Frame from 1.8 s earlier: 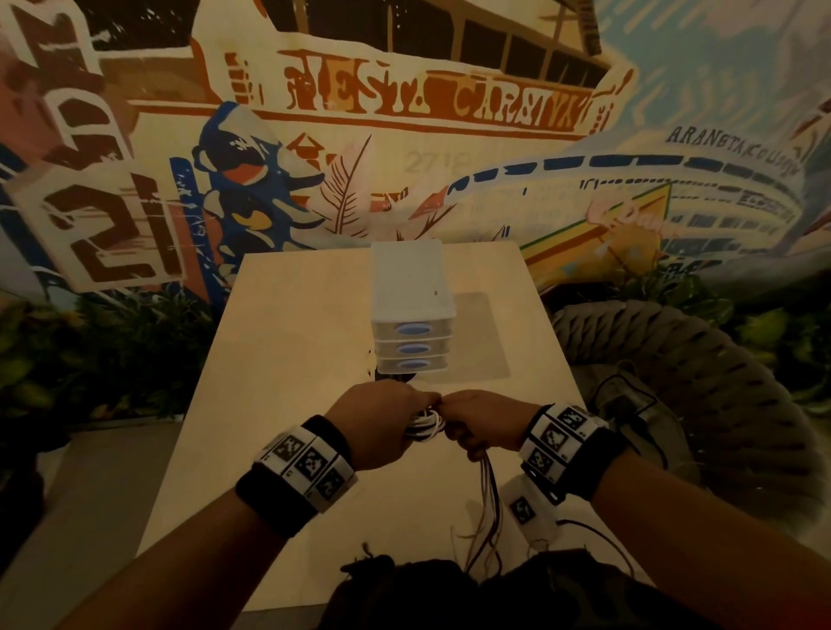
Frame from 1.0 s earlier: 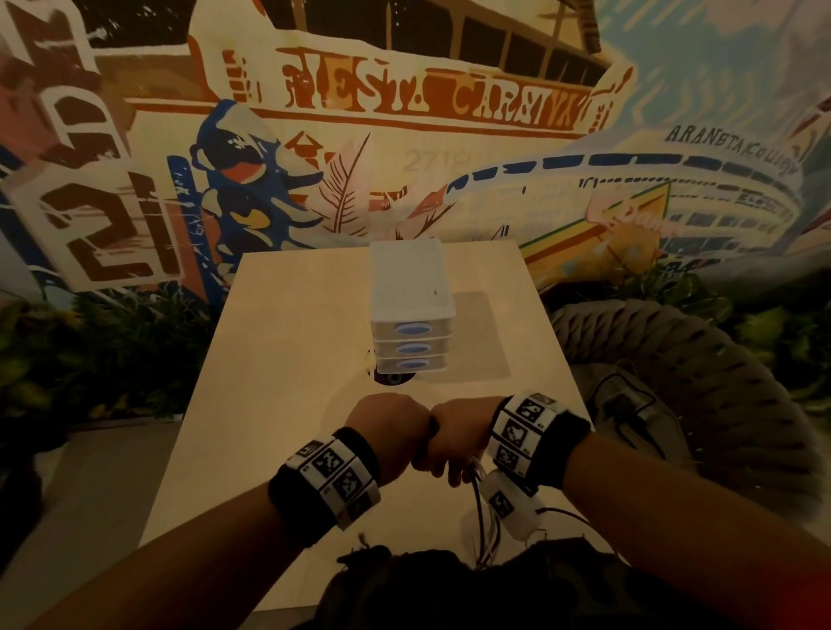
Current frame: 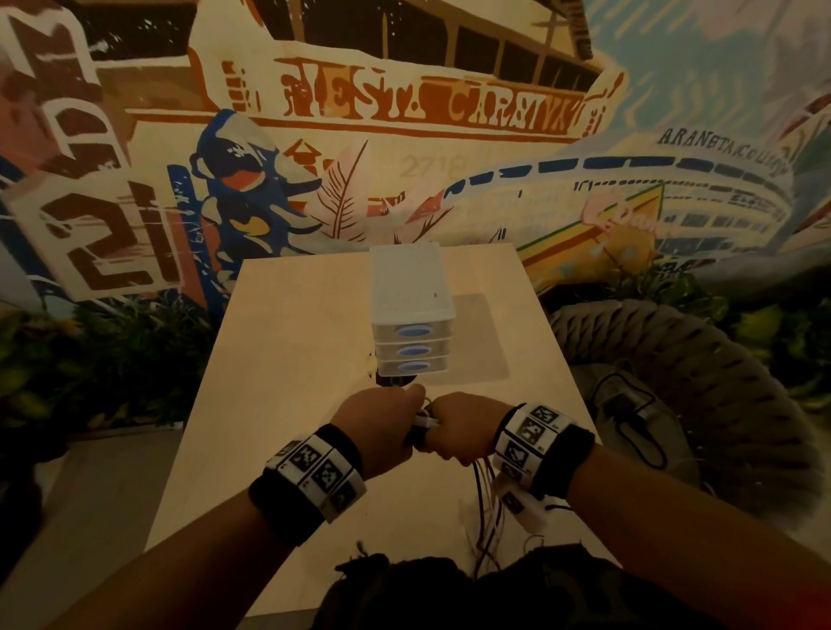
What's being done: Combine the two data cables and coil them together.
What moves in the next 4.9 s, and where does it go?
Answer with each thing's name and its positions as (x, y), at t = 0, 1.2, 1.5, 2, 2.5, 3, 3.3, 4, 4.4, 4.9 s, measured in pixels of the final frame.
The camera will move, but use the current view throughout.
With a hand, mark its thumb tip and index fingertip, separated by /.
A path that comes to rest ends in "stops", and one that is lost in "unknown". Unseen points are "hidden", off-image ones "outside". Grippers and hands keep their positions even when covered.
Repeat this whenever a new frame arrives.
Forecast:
bundle of black and white data cables: (423, 426) (410, 384) (408, 367) (394, 368) (423, 412) (434, 434) (444, 455) (430, 441) (420, 394) (394, 376)
left hand: (410, 432)/(415, 403) (451, 410)/(464, 359) (450, 383)/(460, 373) (432, 382)/(417, 388) (424, 414)/(431, 411) (413, 423)/(417, 421) (421, 438)/(417, 430) (416, 445)/(413, 437) (414, 450)/(424, 387) (440, 383)/(445, 381)
right hand: (418, 443)/(437, 455) (409, 416)/(400, 422) (414, 413)/(396, 383) (421, 422)/(437, 449) (434, 409)/(437, 435) (410, 381)/(420, 442) (418, 451)/(424, 447) (414, 467)/(431, 463) (427, 432)/(423, 426) (400, 431)/(381, 401)

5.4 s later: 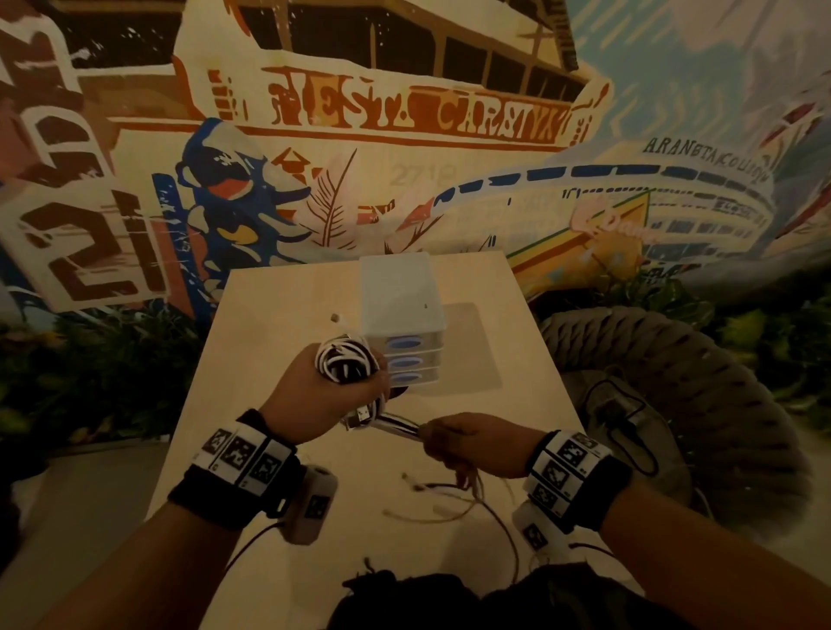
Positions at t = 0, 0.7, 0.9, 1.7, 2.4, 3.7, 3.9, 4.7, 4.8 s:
bundle of black and white data cables: (351, 370) (403, 427) (414, 439) (418, 452) (415, 452) (392, 368) (359, 344) (421, 412) (421, 406)
left hand: (387, 373)/(379, 387) (404, 442)/(402, 430) (404, 448)/(400, 439) (416, 465)/(400, 448) (397, 464)/(393, 454) (437, 368)/(442, 348) (396, 342)/(399, 348) (415, 407)/(422, 392) (412, 403)/(428, 367)
right hand: (419, 432)/(433, 457) (430, 414)/(430, 445) (415, 387)/(417, 459) (417, 482)/(425, 488) (401, 480)/(410, 477) (390, 424)/(385, 418) (411, 406)/(418, 430) (421, 356)/(420, 417) (420, 344)/(414, 404)

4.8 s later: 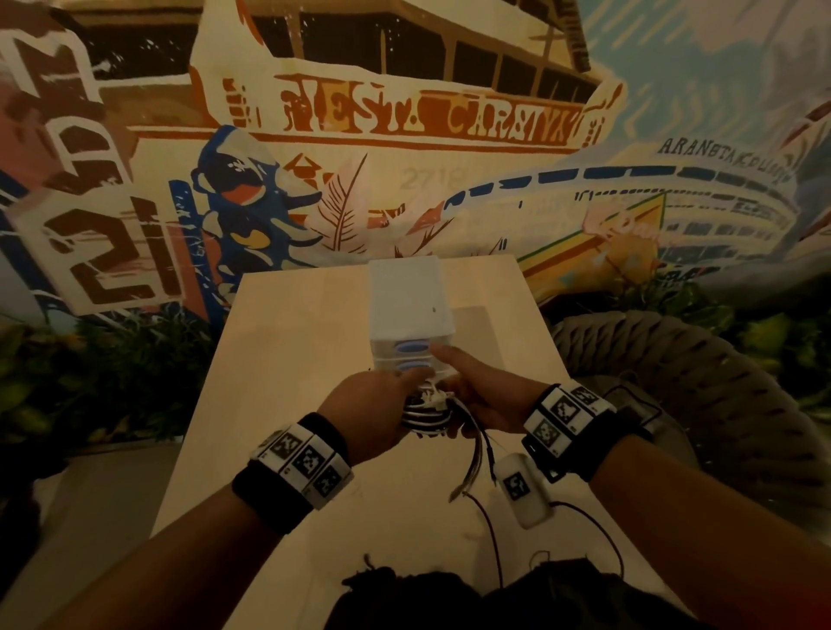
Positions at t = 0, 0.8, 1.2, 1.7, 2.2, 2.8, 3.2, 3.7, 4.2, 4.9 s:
bundle of black and white data cables: (427, 410) (425, 426) (417, 394) (398, 386) (379, 369) (417, 406) (431, 428) (430, 441) (438, 445) (427, 445)
left hand: (419, 407)/(435, 372) (418, 434)/(415, 426) (421, 422)/(418, 361) (429, 383)/(428, 352) (409, 365)/(410, 365) (422, 427)/(415, 414) (436, 444)/(428, 423) (428, 448)/(429, 439) (423, 459)/(411, 454) (431, 478)/(434, 400)
right hand: (426, 348)/(420, 409) (420, 456)/(427, 461) (426, 434)/(424, 425) (398, 436)/(393, 427) (378, 431)/(381, 437) (418, 427)/(425, 444) (434, 429)/(424, 450) (416, 419)/(418, 452) (426, 466)/(428, 473) (434, 470)/(448, 469)

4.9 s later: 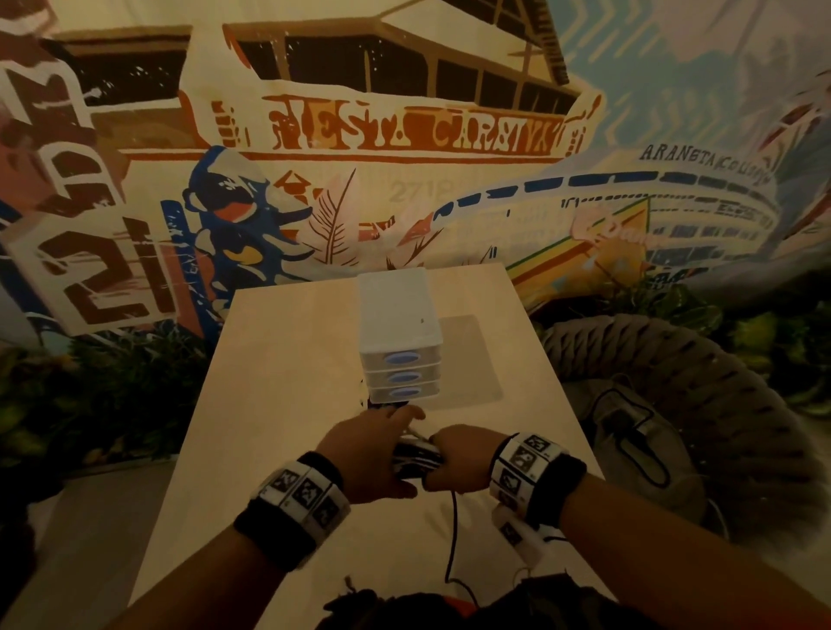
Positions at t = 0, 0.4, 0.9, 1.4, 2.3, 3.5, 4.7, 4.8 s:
bundle of black and white data cables: (415, 456) (421, 411) (397, 402) (390, 384) (425, 448) (422, 456) (398, 419) (397, 415)
left hand: (420, 489)/(422, 411) (413, 472)/(399, 385) (434, 417)/(436, 399) (419, 387)/(418, 364) (417, 455)/(421, 432) (430, 472)/(418, 448) (430, 443)/(440, 413) (429, 435)/(433, 412)
right hand: (423, 480)/(438, 478) (428, 444)/(427, 444) (394, 440)/(391, 448) (388, 449)/(383, 448) (422, 393)/(422, 450) (416, 487)/(427, 466) (404, 465)/(385, 447) (395, 473)/(389, 472)

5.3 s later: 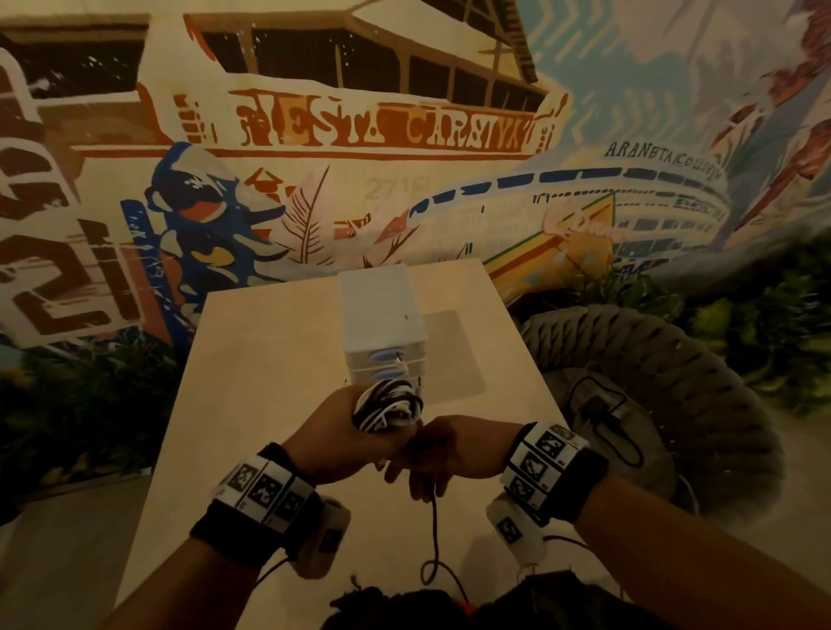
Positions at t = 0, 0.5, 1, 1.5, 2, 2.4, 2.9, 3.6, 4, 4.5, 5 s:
bundle of black and white data cables: (388, 407) (420, 443) (431, 470) (420, 460) (408, 426) (398, 415) (379, 405) (377, 411) (428, 458) (425, 458) (419, 463)
left hand: (415, 426)/(411, 421) (431, 451)/(425, 437) (422, 472)/(434, 431) (417, 471)/(400, 471) (426, 469)/(415, 364) (435, 443)/(441, 399) (409, 444)/(419, 406) (401, 435)/(405, 416) (408, 453)/(407, 441) (421, 461)/(409, 454) (425, 502)/(426, 441)
right hand: (397, 454)/(391, 474) (412, 457)/(404, 478) (414, 448)/(398, 463) (409, 505)/(405, 501) (426, 470)/(409, 455) (418, 469)/(377, 439) (402, 457)/(380, 457) (430, 448)/(414, 467) (403, 412)/(408, 467) (421, 486)/(422, 487) (428, 491)/(425, 486)

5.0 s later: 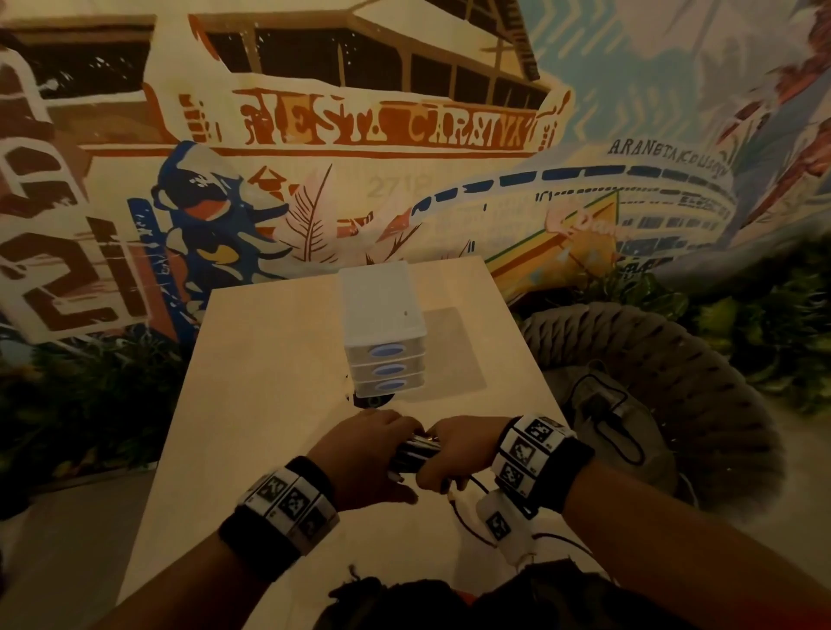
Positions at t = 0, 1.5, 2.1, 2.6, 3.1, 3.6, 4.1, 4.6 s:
bundle of black and white data cables: (415, 455) (394, 409) (374, 403) (410, 449) (427, 446) (416, 443) (414, 448) (402, 412)
left hand: (421, 493)/(423, 433) (423, 429)/(430, 399) (399, 420)/(395, 410) (405, 449)/(397, 440) (420, 461)/(406, 456) (419, 464)/(411, 407) (434, 497)/(434, 432) (420, 444)/(414, 396)
right hand: (423, 482)/(421, 477) (394, 456)/(384, 447) (420, 431)/(421, 458) (431, 432)/(422, 467) (411, 491)/(405, 464) (417, 477)/(420, 472) (431, 485)/(408, 437) (426, 440)/(414, 402)

